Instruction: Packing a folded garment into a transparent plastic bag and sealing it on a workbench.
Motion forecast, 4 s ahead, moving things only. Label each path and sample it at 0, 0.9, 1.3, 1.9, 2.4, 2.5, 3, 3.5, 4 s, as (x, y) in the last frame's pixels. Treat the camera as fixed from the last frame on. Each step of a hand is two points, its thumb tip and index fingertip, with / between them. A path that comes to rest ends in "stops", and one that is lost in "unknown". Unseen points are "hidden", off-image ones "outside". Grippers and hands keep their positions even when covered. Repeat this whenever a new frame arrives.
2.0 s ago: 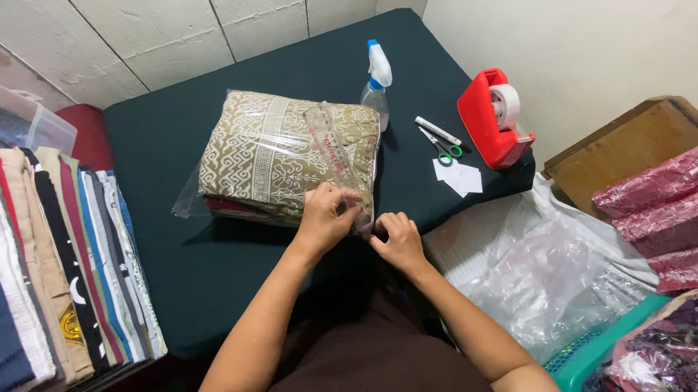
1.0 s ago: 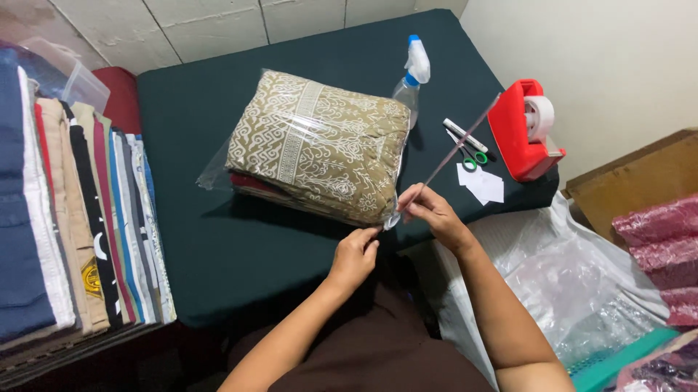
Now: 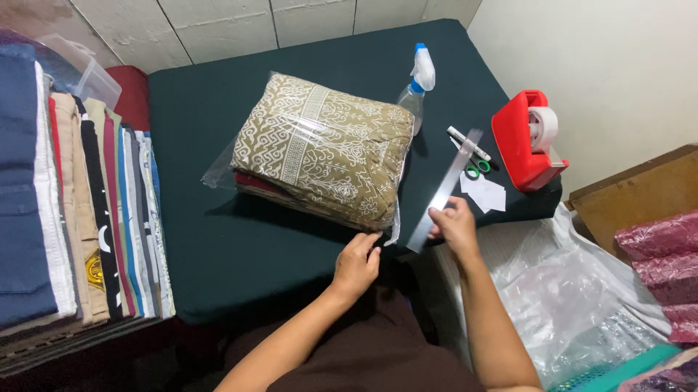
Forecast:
clear plastic ruler: (445, 191) (440, 181) (440, 181) (436, 190) (483, 199) (515, 184) (428, 210) (414, 186) (426, 173)
left hand: (377, 249)/(380, 235) (375, 251)/(386, 232) (379, 244)/(388, 231) (388, 246)/(386, 241) (374, 254)/(377, 240) (366, 254)/(369, 239) (390, 255)/(381, 235) (383, 244)/(380, 242) (379, 241)/(382, 233)
right hand: (434, 207)/(440, 200) (398, 232)/(411, 217) (393, 236)/(405, 226) (422, 194)/(447, 187) (465, 199)/(467, 198) (480, 197)/(488, 194) (389, 221)/(405, 200) (382, 232)/(394, 208) (397, 219)/(402, 215)

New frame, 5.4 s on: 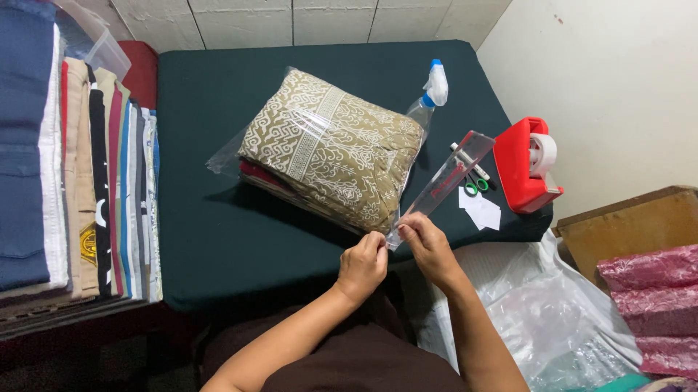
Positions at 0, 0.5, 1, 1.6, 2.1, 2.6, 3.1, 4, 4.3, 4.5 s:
clear plastic ruler: (441, 185) (447, 192) (451, 186) (440, 181) (435, 184) (426, 191) (413, 178) (411, 170) stops
left hand: (385, 246)/(382, 243) (387, 238)/(382, 241) (386, 239)/(387, 236) (388, 239)/(388, 237) (394, 242)/(388, 234) (388, 240)/(386, 232) (382, 236)/(383, 231) (381, 238)/(377, 226) (376, 242)/(374, 224) (371, 240)/(367, 228)
right hand: (403, 228)/(401, 228) (402, 227)/(396, 218) (406, 218)/(398, 211) (401, 217)/(396, 206) (399, 216)/(397, 209) (389, 219)/(395, 213) (380, 222)/(397, 219) (382, 216)/(387, 216) stops

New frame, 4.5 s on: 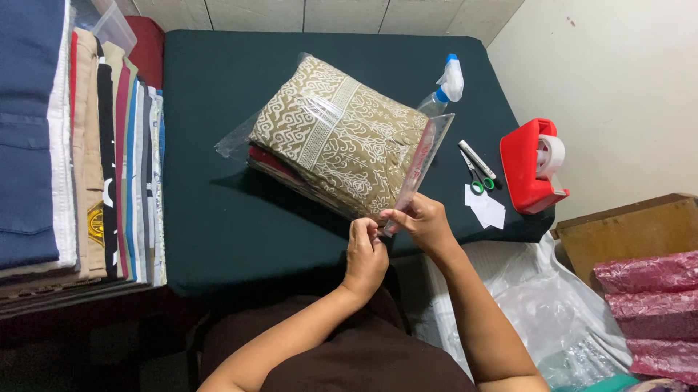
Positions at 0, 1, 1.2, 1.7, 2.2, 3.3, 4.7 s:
clear plastic ruler: (420, 169) (401, 159) (383, 166) (382, 169) (381, 165) (392, 163) (399, 158)
folded garments in clear plastic bag: (337, 140) (349, 134) (344, 133) (347, 134) (345, 134) (350, 140) (345, 141)
left hand: (376, 237)/(373, 225) (390, 211)/(400, 200) (389, 211)/(391, 204) (390, 215)/(393, 206) (390, 213)/(392, 205) (401, 214)/(403, 204) (403, 211)/(405, 203)
right hand: (387, 213)/(392, 212) (395, 208)/(419, 197) (504, 181)/(510, 183) (546, 179)/(541, 187) (555, 194)/(550, 190) (445, 241)/(451, 224) (395, 231)/(394, 235)

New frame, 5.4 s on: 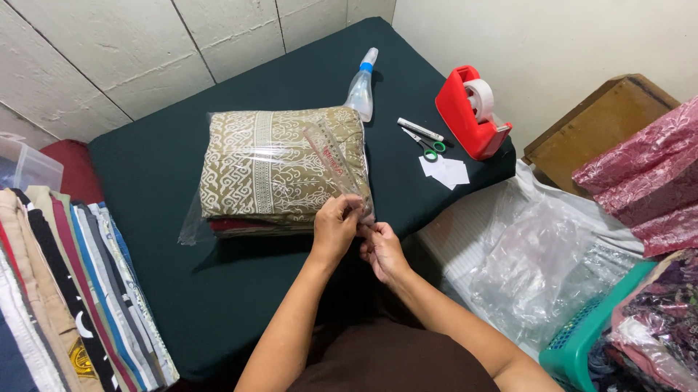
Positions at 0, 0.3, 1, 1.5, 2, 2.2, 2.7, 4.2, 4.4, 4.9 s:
clear plastic ruler: (336, 166) (336, 166) (332, 164) (330, 168) (330, 171) (330, 171) (328, 170) (324, 170) (320, 170) (319, 172)
right hand: (364, 225)/(370, 227) (361, 225)/(367, 229) (365, 229)/(383, 216) (361, 230)/(383, 207) (361, 225)/(380, 203) (361, 226)/(380, 203) (361, 230)/(379, 201) (367, 234)/(373, 196) (431, 170)/(443, 152) (485, 123)/(484, 128)

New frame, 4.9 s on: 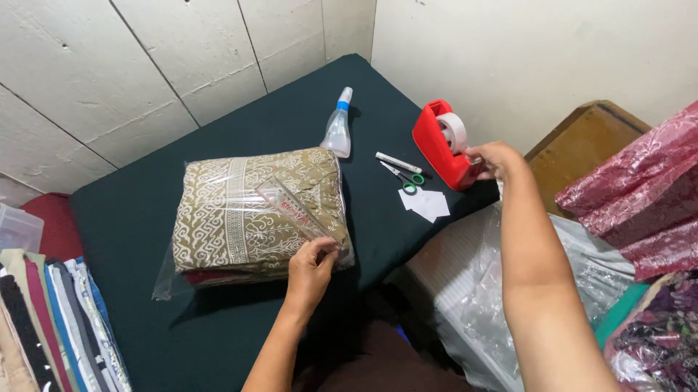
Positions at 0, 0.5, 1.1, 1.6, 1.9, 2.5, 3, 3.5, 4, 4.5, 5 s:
right hand: (467, 150)/(467, 154) (484, 157)/(479, 156) (484, 169)/(480, 169) (452, 216)/(454, 210) (366, 284)/(362, 271) (355, 275)/(359, 272) (357, 264)/(354, 268) (355, 265)/(353, 268) (348, 264)/(349, 272) (351, 270)/(368, 259) (336, 267)/(367, 230)

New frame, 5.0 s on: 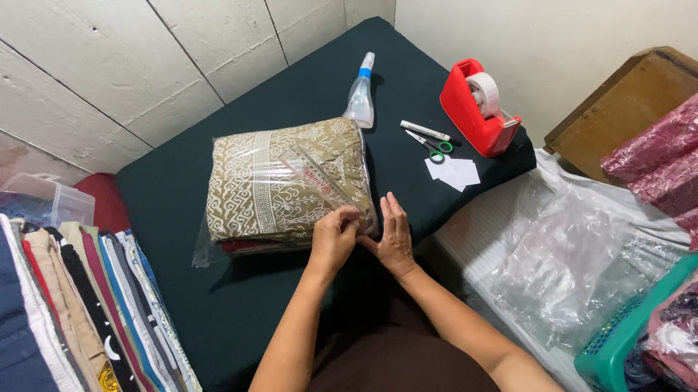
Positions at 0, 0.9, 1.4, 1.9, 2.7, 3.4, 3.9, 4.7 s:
clear plastic ruler: (322, 185) (317, 184) (318, 186) (316, 186) (367, 177) (415, 169) stops
left hand: (356, 220)/(358, 212) (356, 220)/(357, 212) (355, 218)/(355, 210) (356, 220)/(356, 211) (340, 259)/(348, 244) (362, 242)/(340, 201) stops
right hand: (356, 236)/(386, 198) (356, 244)/(380, 197) (368, 239)/(382, 195) (370, 233)/(383, 190) (386, 233)/(383, 213) (398, 200)/(405, 181) (374, 239)/(377, 213) (362, 230)/(376, 200)

